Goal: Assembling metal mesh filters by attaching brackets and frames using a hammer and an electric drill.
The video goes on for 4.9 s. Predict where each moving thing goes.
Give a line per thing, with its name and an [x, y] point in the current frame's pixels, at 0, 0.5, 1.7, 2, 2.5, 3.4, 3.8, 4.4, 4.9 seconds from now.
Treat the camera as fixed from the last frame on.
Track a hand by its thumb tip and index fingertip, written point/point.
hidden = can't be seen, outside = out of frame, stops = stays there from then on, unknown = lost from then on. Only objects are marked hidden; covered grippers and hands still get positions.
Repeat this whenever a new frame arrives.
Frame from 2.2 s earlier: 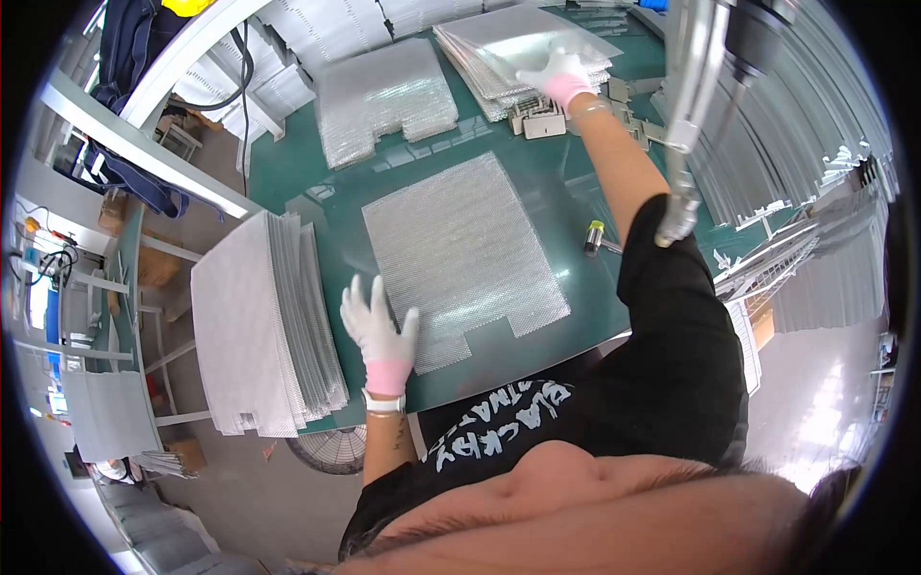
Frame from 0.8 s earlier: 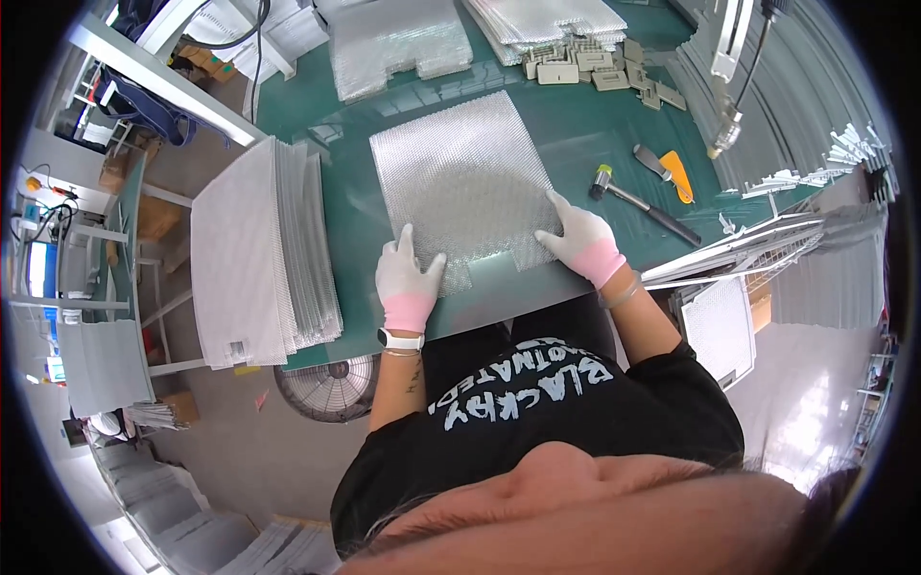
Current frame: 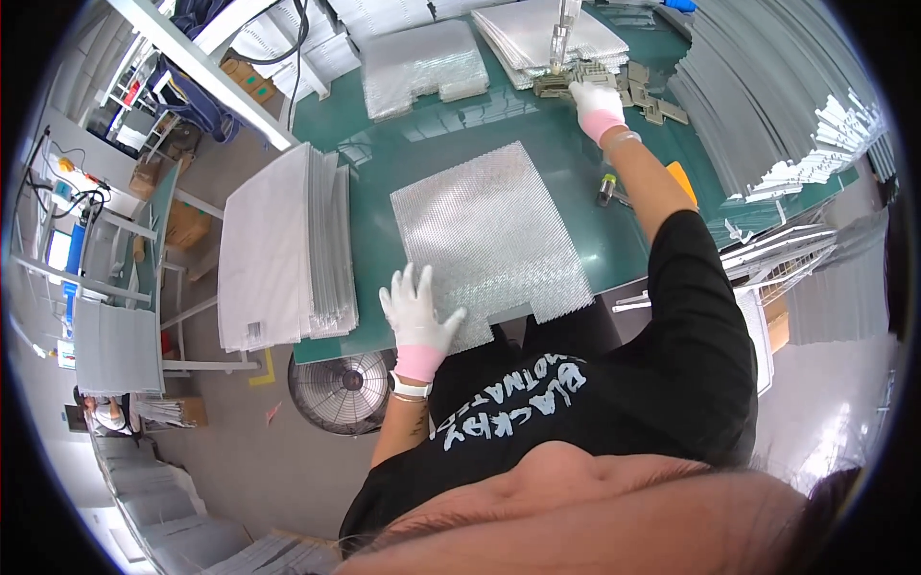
shiny metal mesh sheet: [488, 239] [487, 237] [489, 253] [475, 247] [477, 245] [480, 250] [506, 238] [529, 256] [538, 203]
gray-green handle bracket: [587, 81] [542, 193] [510, 333] [505, 324] [505, 325] [499, 322] [527, 313] [574, 325] [548, 278]
left hand: [455, 308]/[428, 270] [459, 312]/[420, 279] [491, 353]/[484, 327] [491, 346]/[483, 319] [481, 327]/[487, 328] [496, 356]/[509, 353] [519, 284]/[523, 243] [560, 314]/[568, 276] [549, 265]/[567, 231]
right hand: [580, 101]/[577, 97] [548, 199]/[547, 184] [519, 336]/[513, 332] [507, 332]/[500, 332] [523, 304]/[520, 314] [511, 319]/[505, 324] [530, 313]/[518, 316] [571, 309]/[564, 306] [548, 324]/[544, 326]

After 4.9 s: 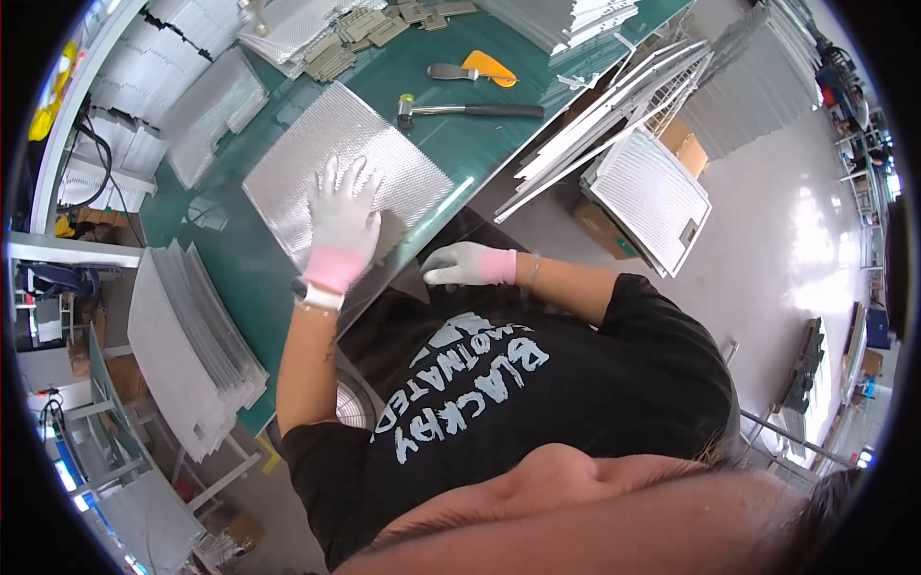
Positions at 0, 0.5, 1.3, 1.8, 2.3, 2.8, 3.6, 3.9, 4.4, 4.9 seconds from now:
shiny metal mesh sheet: [345, 170] [334, 180] [334, 180] [334, 180] [334, 180] [334, 180] [326, 192] [315, 201] [283, 174] [282, 177]
gray-green handle bracket: [387, 234] [365, 233] [365, 233] [365, 233] [365, 233] [365, 233] [338, 263] [328, 274] [306, 225] [306, 225]
bendable aluminum frame strip: hidden hidden [540, 186] [428, 286] [477, 366] [475, 346] [478, 345] [483, 261] [464, 251] [458, 249]
left hand: [385, 221]/[383, 179] [465, 311]/[475, 111] [396, 341]/[385, 292] [238, 400]/[261, 363] [325, 340]/[348, 335] [290, 219]/[260, 224] [372, 242]/[365, 236] [383, 237]/[393, 221] [352, 167]/[352, 159] [350, 167]/[350, 161]
right hand: [430, 273]/[433, 275] [525, 176]/[527, 180] [549, 162]/[536, 166] [562, 149]/[558, 161] [481, 42]/[469, 61] [398, 135]/[406, 121] [406, 173]/[411, 160] [427, 218]/[419, 170] [422, 219]/[406, 187] [418, 219]/[403, 187]

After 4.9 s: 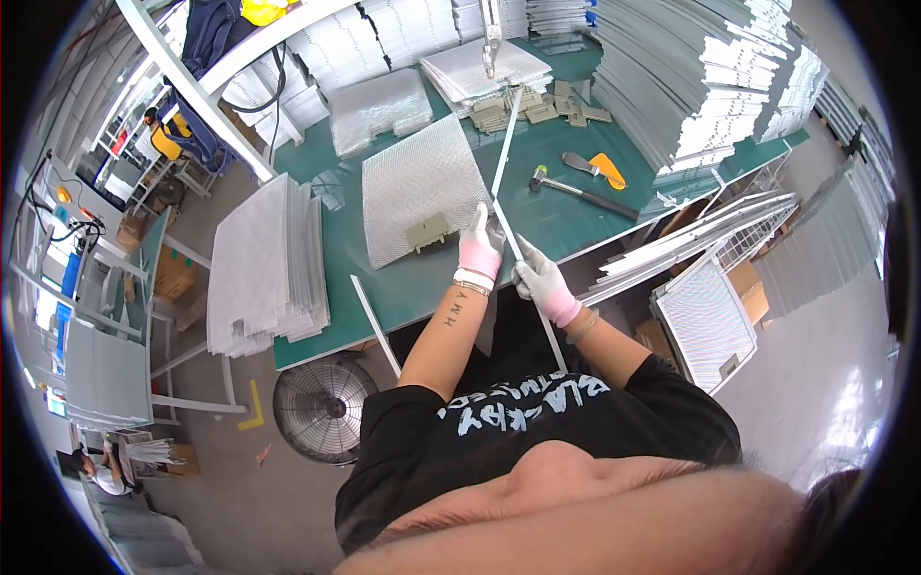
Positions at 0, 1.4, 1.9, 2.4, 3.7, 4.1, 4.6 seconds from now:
shiny metal mesh sheet: [423, 187] [425, 194] [411, 208] [402, 152] [400, 120] [402, 134] [432, 208]
gray-green handle bracket: [427, 230] [435, 242] [427, 244] [440, 244] [432, 216] [425, 215] hidden
bendable aluminum frame strip: [537, 302] [542, 291] [535, 290] [551, 301] [455, 268] [438, 257] [449, 270]
left hand: [479, 205]/[480, 201] [493, 217]/[503, 211] [360, 270]/[358, 260] [351, 277]/[312, 247] [366, 242]/[359, 229] [319, 206]/[309, 192] [364, 262]/[357, 258]
right hand: [517, 264]/[514, 236] [499, 217]/[493, 205] [486, 210]/[487, 212] [520, 202]/[514, 200] [504, 183]/[500, 172] [510, 133]/[511, 122] [508, 199]/[506, 186]

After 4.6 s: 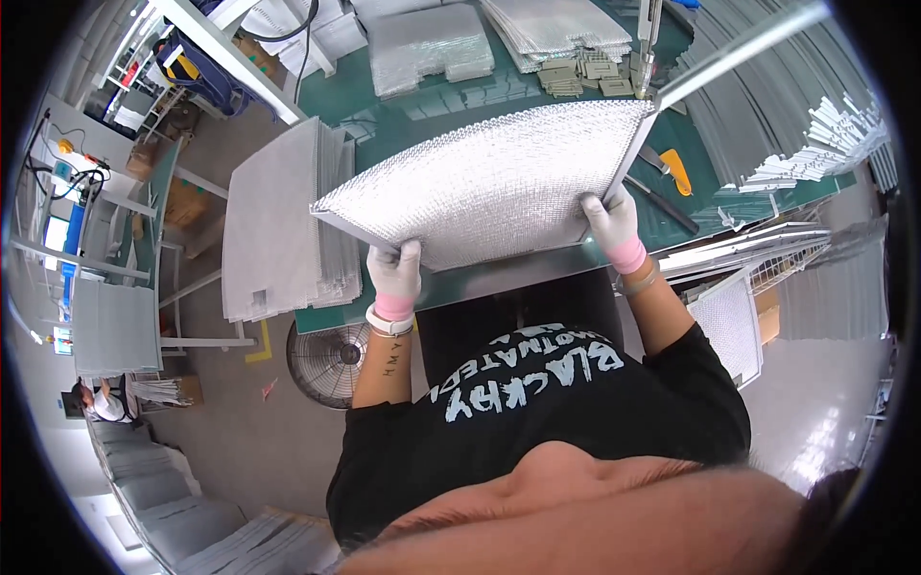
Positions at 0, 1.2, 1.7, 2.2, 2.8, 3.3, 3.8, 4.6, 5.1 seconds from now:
shiny metal mesh sheet: [497, 187] [525, 314] [484, 154] [488, 155] [487, 180] [483, 177] [477, 170] [478, 180] [500, 182]
bendable aluminum frame strip: [507, 260] [495, 225] [506, 223] [504, 230] [506, 239] [496, 245] [488, 242] [486, 247] [504, 238]
right hand: [582, 193]/[580, 174] [657, 312]/[649, 308] [587, 104]/[615, 24] [593, 81]/[538, 42] [522, 120]/[489, 105] [511, 121]/[446, 99] [497, 108]/[415, 95] [487, 122]/[414, 110] [410, 149]/[409, 125]

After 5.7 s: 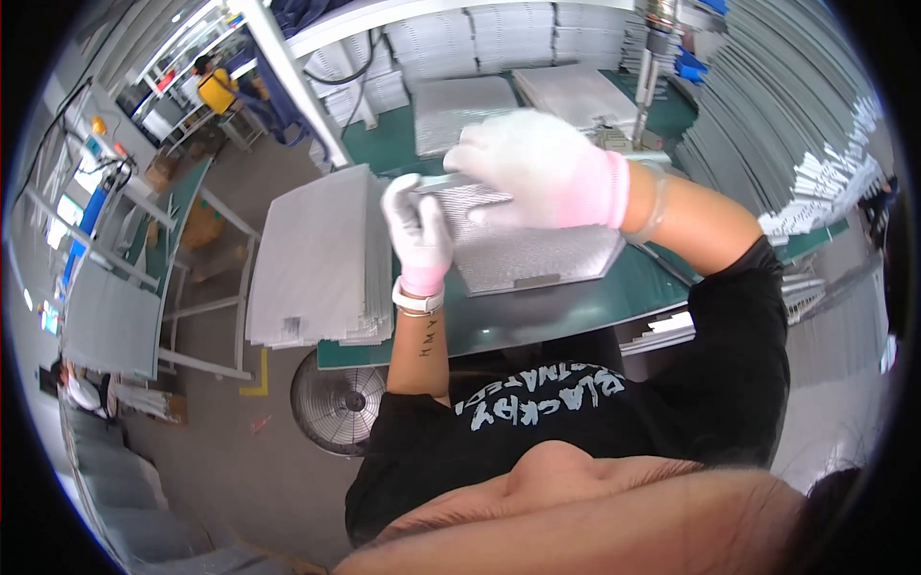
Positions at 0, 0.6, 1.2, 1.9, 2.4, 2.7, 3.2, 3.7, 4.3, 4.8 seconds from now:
shiny metal mesh sheet: [532, 241] [480, 214] [490, 212] [503, 213] [505, 205] [505, 201] [502, 206] [499, 201] [484, 237] [506, 328]
gray-green handle bracket: [535, 280] [489, 246] [441, 212] [443, 208] [440, 200] [443, 196] [448, 188] [444, 189] [461, 236] [473, 273]
bendable aluminum frame strip: [535, 286] [466, 182] [486, 177] [500, 177] [502, 160] [503, 157] [465, 144] [495, 158] [469, 220] [561, 302]
black-handled hammer: [659, 260] [666, 258] [690, 226] [658, 248] stops
electric drill with screw feeder: [658, 32] [658, 32] [658, 32] [658, 32] [660, 58] [654, 64] [628, 89] [618, 100] [673, 102] [621, 136]
left hand: [427, 197]/[413, 176] [613, 208]/[636, 199] [610, 216]/[595, 202] [634, 216]/[609, 210] [628, 192]/[614, 193] [631, 192]/[620, 189] [629, 202]/[625, 193] [624, 213]/[611, 187] [588, 300]/[569, 293] [466, 270]/[450, 248]
right hand: [489, 196]/[485, 161] [668, 273]/[674, 272] [714, 265]/[707, 223] [668, 250]/[666, 218] outside outside [643, 32]/[625, 42] [651, 62]/[635, 54] outside [666, 63]/[628, 28]

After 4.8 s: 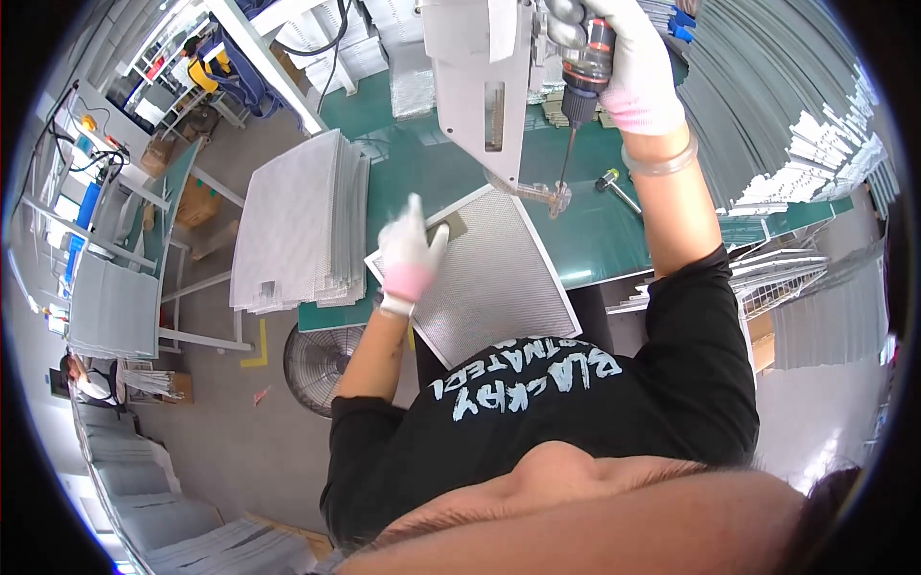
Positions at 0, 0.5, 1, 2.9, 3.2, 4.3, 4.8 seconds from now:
shiny metal mesh sheet: [482, 285] [559, 307] [568, 320] [495, 193] [564, 264] [633, 282] [531, 227]
gray-green handle bracket: [449, 229] [538, 290] hidden [471, 90] [521, 113] [730, 269] hidden
bendable aluminum frame strip: [540, 259] [559, 275] [569, 297] [579, 164] [602, 189] [643, 228] [533, 196]
electric drill with screw feeder: [561, 72] [558, 116] [553, 136] [705, 65] hidden hidden outside
left hand: [442, 226]/[424, 204] [529, 287]/[510, 275] [538, 306]/[533, 288] [455, 93]/[432, 94] [590, 199]/[586, 162] [551, 275]/[612, 220] [551, 262]/[522, 246]
right hand: outside [589, 45]/[577, 55] [627, 116]/[592, 104] [680, 40]/outside [638, 219]/[630, 173] [713, 275]/[712, 264] [648, 203]/[649, 186]

